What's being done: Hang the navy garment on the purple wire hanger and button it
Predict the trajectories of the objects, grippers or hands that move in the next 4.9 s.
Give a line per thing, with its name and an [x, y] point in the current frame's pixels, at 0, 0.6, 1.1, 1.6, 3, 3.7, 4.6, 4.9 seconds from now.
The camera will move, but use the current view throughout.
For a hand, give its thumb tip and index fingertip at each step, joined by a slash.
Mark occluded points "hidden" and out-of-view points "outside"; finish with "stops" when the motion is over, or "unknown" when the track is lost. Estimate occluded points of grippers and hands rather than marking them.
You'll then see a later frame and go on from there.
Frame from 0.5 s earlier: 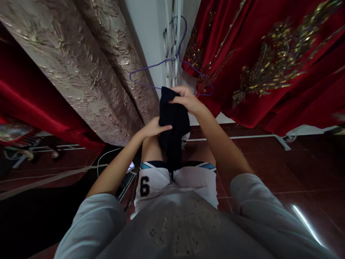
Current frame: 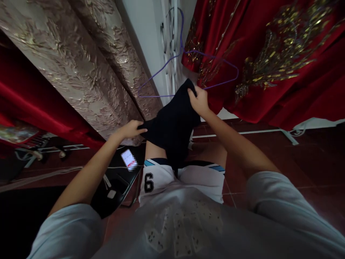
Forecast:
navy garment: [174, 124] [179, 123] [186, 110] [182, 108] [166, 125] [176, 107] [179, 103] [180, 104]
purple wire hanger: [184, 66] [185, 62] [177, 58] [177, 57] [151, 93] [169, 61] stops
left hand: [148, 130]/[144, 131] [152, 85]/[157, 76] [148, 63]/[147, 61] [155, 62]/[154, 67] [141, 88]/[140, 82] [169, 124]/[172, 123] [177, 130]/[167, 127] [178, 133]/[170, 127]
right hand: [186, 89]/[186, 94] [206, 86]/[204, 78] unknown

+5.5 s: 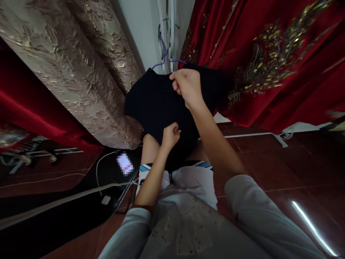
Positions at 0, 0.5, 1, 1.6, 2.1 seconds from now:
navy garment: [171, 109] [173, 115] [178, 115] [169, 137] [171, 126]
left hand: [179, 131]/[179, 132] [164, 77]/[155, 78] unknown
right hand: [174, 69]/[170, 81] [173, 95]/[176, 102] [167, 123]/[169, 128] [167, 113]/[167, 116] [179, 91]/[186, 99]

